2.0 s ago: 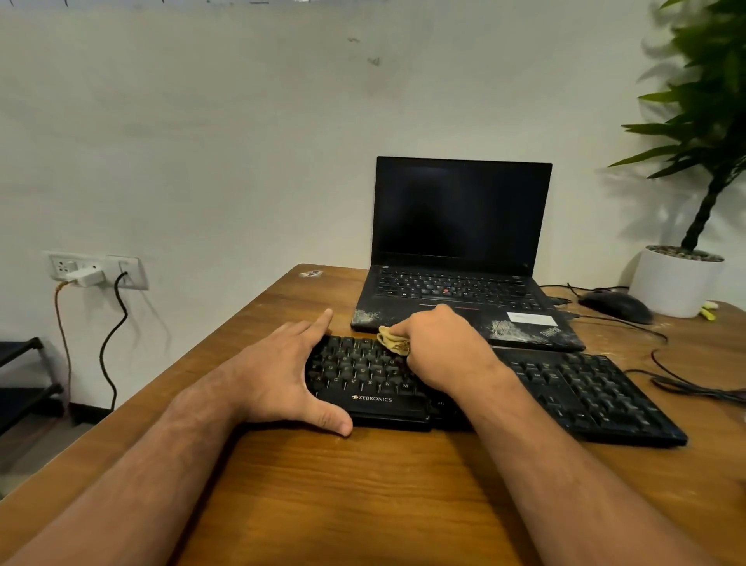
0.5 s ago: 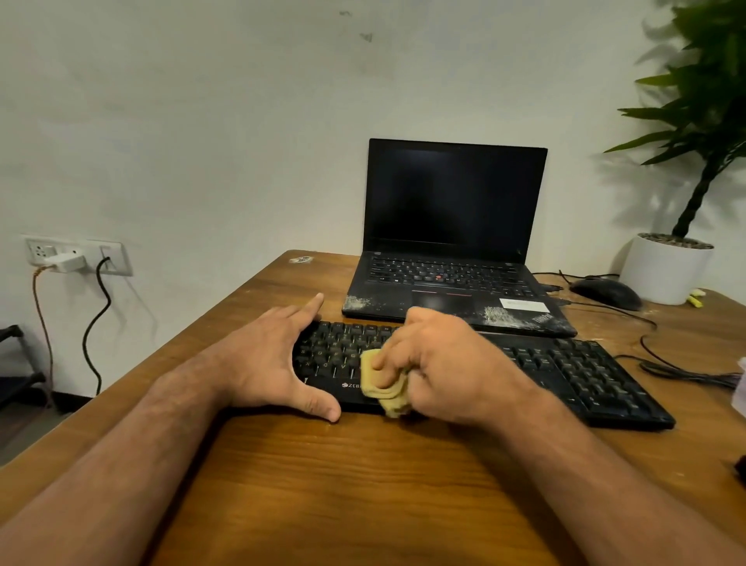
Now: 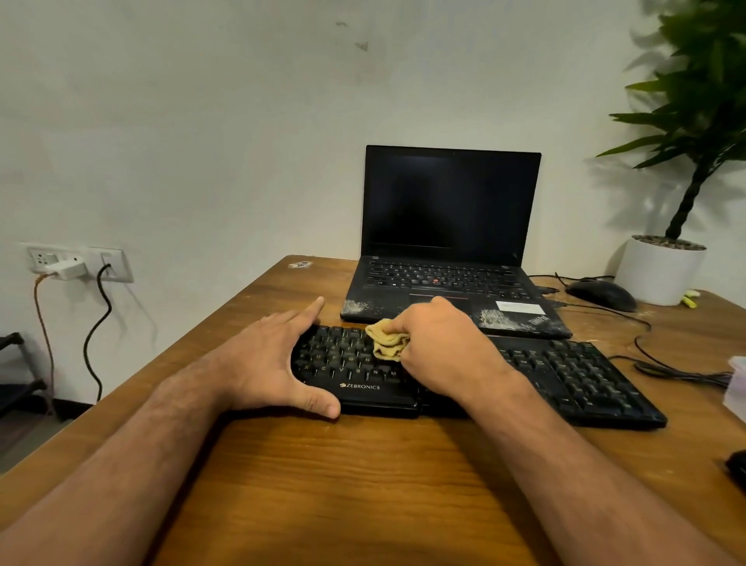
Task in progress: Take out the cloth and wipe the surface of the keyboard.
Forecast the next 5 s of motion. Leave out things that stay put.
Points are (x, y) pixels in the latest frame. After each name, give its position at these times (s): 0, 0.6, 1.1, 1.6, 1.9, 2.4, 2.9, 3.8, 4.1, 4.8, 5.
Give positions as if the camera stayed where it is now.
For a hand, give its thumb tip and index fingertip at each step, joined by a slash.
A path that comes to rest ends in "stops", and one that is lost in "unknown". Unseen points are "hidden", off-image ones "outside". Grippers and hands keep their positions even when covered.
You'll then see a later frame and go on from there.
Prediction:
yellow cleaning cloth: (387, 340) (380, 334) (391, 314) (409, 324) (368, 327) (339, 367) (388, 329) (356, 365) (351, 371) (383, 344) (422, 326)
left hand: (341, 409)/(326, 292) (361, 410)/(346, 289) (364, 410)/(347, 286) (364, 411)/(343, 285) (356, 425)/(344, 285) (358, 419)/(339, 286) (361, 426)/(346, 290) (363, 416)/(360, 317) stops
right hand: (414, 336)/(370, 317) (378, 326)/(381, 321) (394, 300)/(395, 297) (429, 330)/(413, 326) (385, 335)/(349, 313) (365, 376)/(309, 356) (410, 335)/(369, 324) (382, 374)/(339, 355) (370, 368)/(324, 355) (411, 346)/(367, 328) (449, 329)/(424, 319)

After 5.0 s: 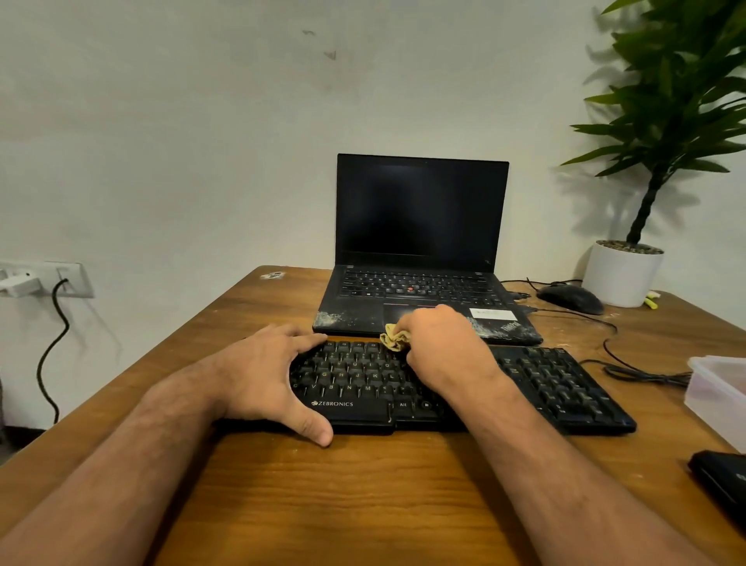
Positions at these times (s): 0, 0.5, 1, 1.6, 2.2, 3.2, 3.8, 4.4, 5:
yellow cleaning cloth: (395, 337) (390, 339) (427, 335) (356, 363) (372, 356) (363, 389) (363, 369) (372, 374) (377, 355)
left hand: (331, 440)/(332, 326) (336, 439)/(335, 327) (335, 445)/(331, 319) (337, 442)/(334, 320) (336, 443)/(332, 321) (336, 437)/(330, 316) (348, 442)/(341, 318) stops
right hand: (422, 340)/(396, 330) (416, 342)/(379, 326) (449, 336)/(418, 328) (348, 367)/(345, 359) (404, 364)/(350, 348) (403, 382)/(351, 392) (402, 372)/(346, 359) (415, 378)/(358, 374) (395, 351)/(370, 341)

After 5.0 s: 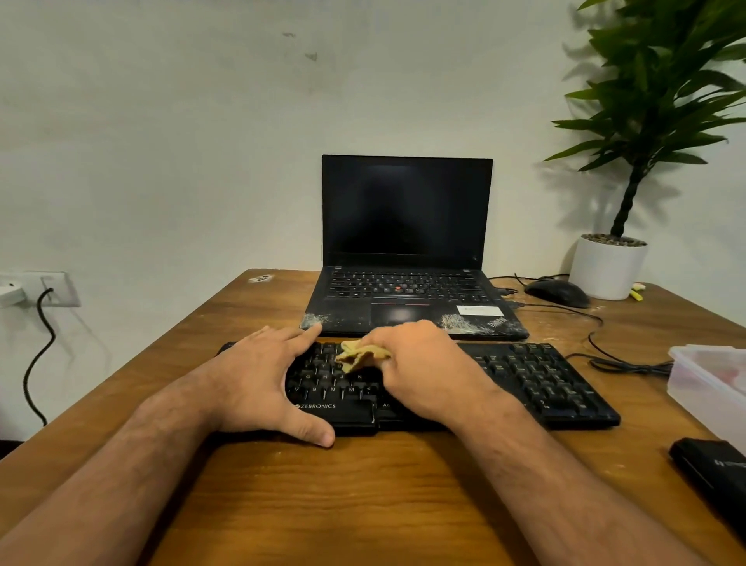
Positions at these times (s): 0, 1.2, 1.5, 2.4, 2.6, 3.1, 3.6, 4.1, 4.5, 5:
yellow cleaning cloth: (361, 355) (385, 399) (382, 392) (384, 391) (397, 355) (442, 346) (421, 353) (393, 392) (377, 394) (431, 369)
left hand: (333, 440)/(325, 317) (357, 442)/(358, 325) (356, 444)/(364, 330) (362, 443)/(361, 327) (362, 442)/(364, 327) (372, 438)/(365, 326) (372, 437)/(363, 328) (374, 436)/(365, 327) (373, 441)/(363, 327) (375, 435)/(365, 328)
right hand: (379, 350)/(354, 341) (412, 402)/(371, 405) (420, 390)/(372, 395) (423, 386)/(366, 375) (423, 355)/(375, 342) (470, 344)/(425, 327) (444, 358)/(402, 346) (382, 391)/(381, 384) (399, 396)/(354, 384) (460, 377)/(416, 367)

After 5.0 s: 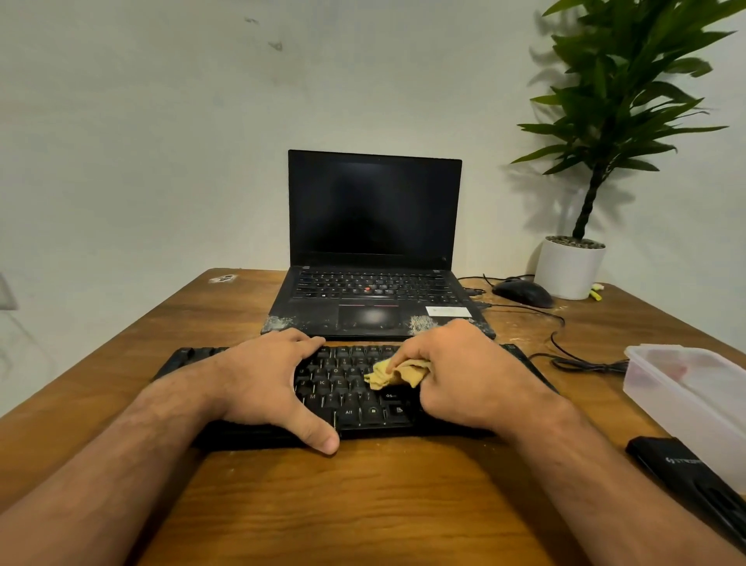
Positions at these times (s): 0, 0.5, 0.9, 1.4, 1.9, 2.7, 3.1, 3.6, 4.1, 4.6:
yellow cleaning cloth: (396, 373) (380, 393) (369, 374) (395, 361) (394, 359) (389, 397) (405, 391) (437, 338) (421, 344) (407, 347)
left hand: (335, 447)/(330, 331) (336, 446)/(326, 330) (336, 447)/(326, 331) (336, 446)/(329, 329) (337, 444)/(332, 331) (334, 447)/(330, 331) (334, 447)/(330, 332) (402, 436)/(383, 326) (400, 441)/(382, 333) (399, 440)/(384, 335)
right hand: (426, 381)/(381, 372) (395, 397)/(358, 389) (398, 370)/(353, 371) (417, 370)/(378, 358) (414, 362)/(375, 352) (429, 395)/(387, 409) (443, 382)/(407, 401) (457, 340)/(437, 330) (446, 344)/(417, 339) (434, 346)/(400, 331)

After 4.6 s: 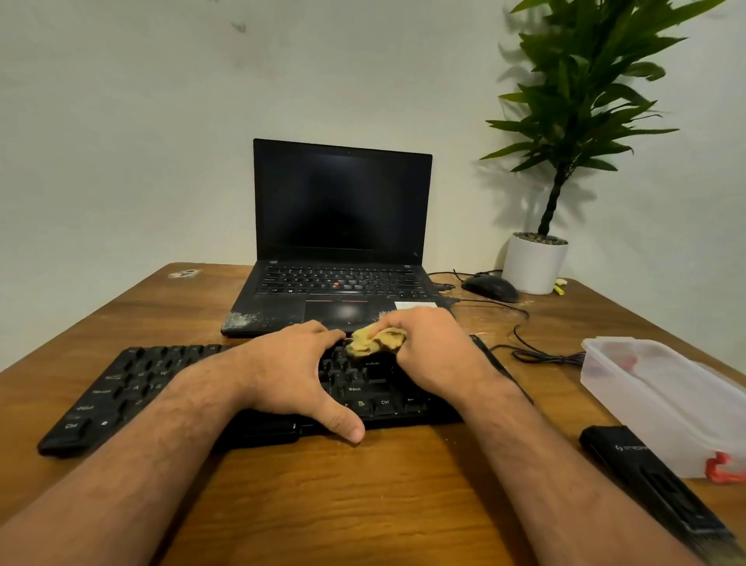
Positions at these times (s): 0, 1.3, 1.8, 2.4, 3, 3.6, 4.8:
yellow cleaning cloth: (373, 342) (397, 368) (422, 383) (410, 392) (403, 385) (455, 403) (451, 353)
left hand: (361, 437)/(350, 331) (360, 440)/(348, 329) (360, 440)/(349, 331) (362, 439)/(348, 329) (362, 436)/(349, 328) (362, 439)/(348, 329) (390, 443)/(364, 328)
right hand: (399, 341)/(365, 326) (431, 366)/(380, 346) (457, 370)/(417, 382) (408, 382)/(396, 382) (421, 379)/(383, 367) (470, 386)/(453, 409) (480, 358)/(442, 339)

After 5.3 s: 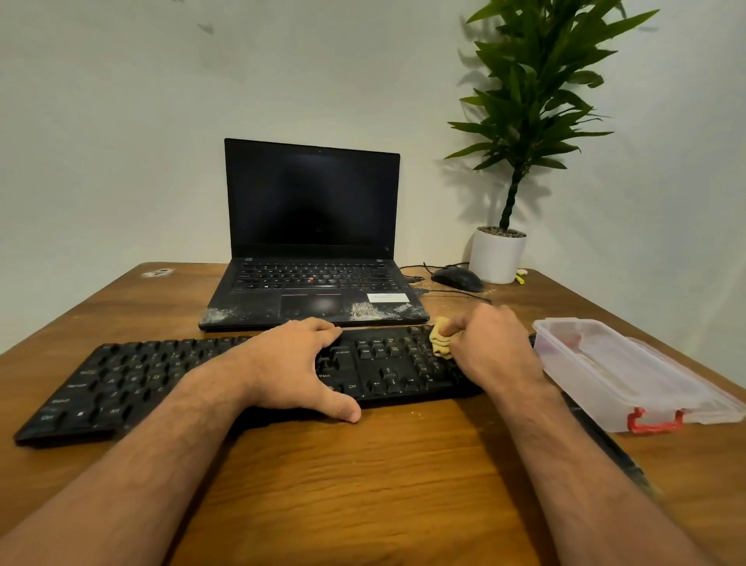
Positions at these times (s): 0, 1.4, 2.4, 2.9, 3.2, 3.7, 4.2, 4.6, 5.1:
yellow cleaning cloth: (442, 337) (446, 357) (408, 357) (430, 390) (456, 368) (409, 355) (427, 335) (447, 369) (417, 355)
left hand: (361, 417)/(345, 322) (359, 415)/(335, 306) stops
right hand: (456, 331)/(437, 322) (465, 355)/(436, 332) (407, 357)/(394, 335) (431, 377)/(428, 390) (455, 352)/(449, 360) (424, 354)/(399, 339) (443, 344)/(423, 319) (452, 350)/(443, 356) (446, 357)/(408, 344)

